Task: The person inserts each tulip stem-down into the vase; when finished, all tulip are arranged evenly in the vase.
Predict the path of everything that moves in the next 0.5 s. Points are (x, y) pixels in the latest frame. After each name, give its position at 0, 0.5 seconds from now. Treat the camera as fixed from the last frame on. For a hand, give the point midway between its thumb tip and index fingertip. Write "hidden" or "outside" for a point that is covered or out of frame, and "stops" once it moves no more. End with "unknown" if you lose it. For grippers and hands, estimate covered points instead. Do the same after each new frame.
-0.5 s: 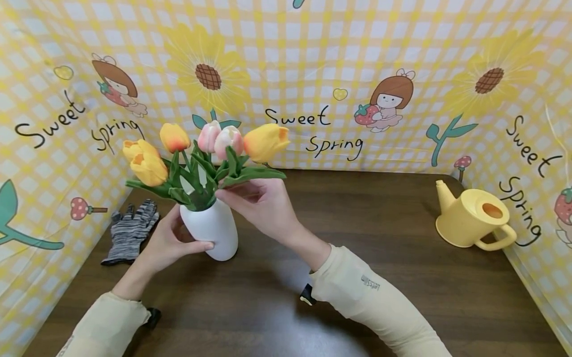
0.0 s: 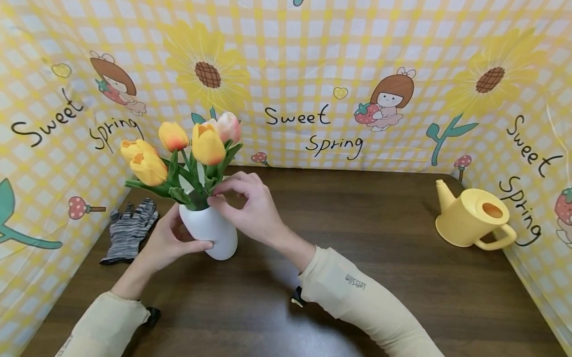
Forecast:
yellow-orange tulip: (206, 162) (194, 169)
right hand: (203, 199) (219, 196)

